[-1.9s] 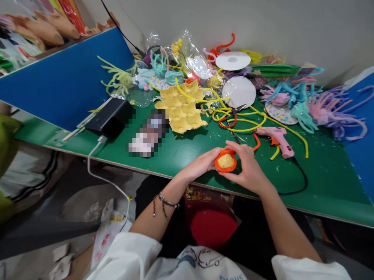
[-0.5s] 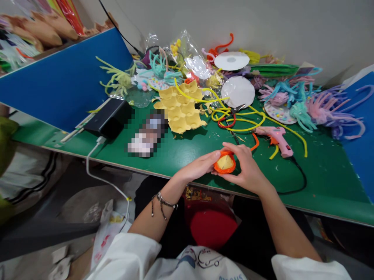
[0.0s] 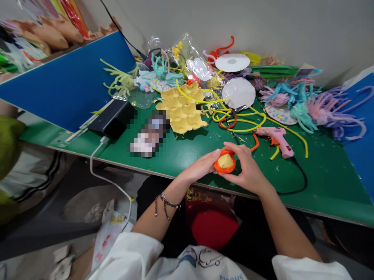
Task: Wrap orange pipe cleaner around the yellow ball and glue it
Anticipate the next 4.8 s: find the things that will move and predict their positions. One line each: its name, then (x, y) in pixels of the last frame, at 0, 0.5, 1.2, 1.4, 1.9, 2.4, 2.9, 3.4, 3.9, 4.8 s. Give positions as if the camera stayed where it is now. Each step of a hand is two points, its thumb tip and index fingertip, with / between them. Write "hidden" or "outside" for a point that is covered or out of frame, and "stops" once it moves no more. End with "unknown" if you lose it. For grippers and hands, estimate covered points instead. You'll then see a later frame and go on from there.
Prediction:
yellow ball wrapped in orange pipe cleaner: (225, 162) (224, 161) (231, 155) (231, 155) (230, 155) (224, 169) stops
left hand: (222, 148)/(234, 157) (221, 145)/(232, 158) (224, 149)/(236, 150) (224, 150)/(234, 152) (223, 149)/(238, 158) (221, 152)/(230, 170) (227, 160)/(233, 163) (224, 170)/(228, 164) (222, 171)/(227, 165) (225, 167)/(229, 159)
right hand: (220, 170)/(220, 145) (219, 171)/(221, 144) (225, 163)/(229, 141) (224, 163)/(230, 141) (223, 163)/(229, 141) (226, 176)/(216, 154) (232, 178)/(229, 151) (232, 167)/(226, 169) (233, 165)/(228, 167) (236, 165)/(227, 169)

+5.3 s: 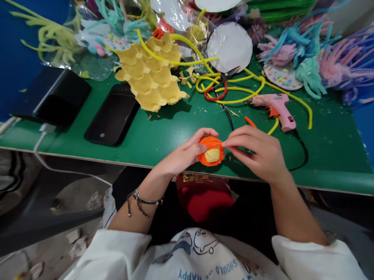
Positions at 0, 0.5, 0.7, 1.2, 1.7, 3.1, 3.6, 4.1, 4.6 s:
yellow ball wrapped in orange pipe cleaner: (211, 152) (210, 150) (213, 150) (217, 160) (215, 153) (205, 132) (206, 128) (206, 128) (208, 124)
left hand: (210, 148)/(215, 137) (210, 144)/(213, 135) (212, 140)/(218, 136) (215, 153)/(223, 151) (211, 150)/(221, 142) (200, 118)/(210, 118) (200, 118)/(210, 124) (202, 120)/(210, 119) (201, 117)/(209, 116)
right hand: (228, 145)/(221, 148) (225, 144)/(217, 149) (227, 143)/(220, 146) (226, 149)/(220, 152) (227, 146)/(219, 150) (264, 148)/(255, 147) (252, 146)/(245, 140) (249, 145)/(246, 147) (255, 141)/(246, 137)

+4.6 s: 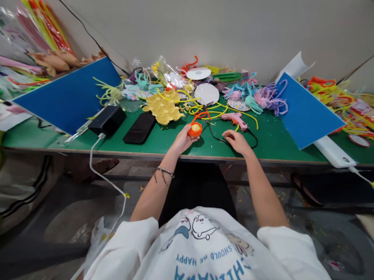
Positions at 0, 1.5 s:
yellow ball wrapped in orange pipe cleaner: (196, 129) (207, 104)
left hand: (192, 125)/(196, 124) (205, 101)/(206, 99)
right hand: (226, 138)/(221, 137) (239, 121)/(248, 117)

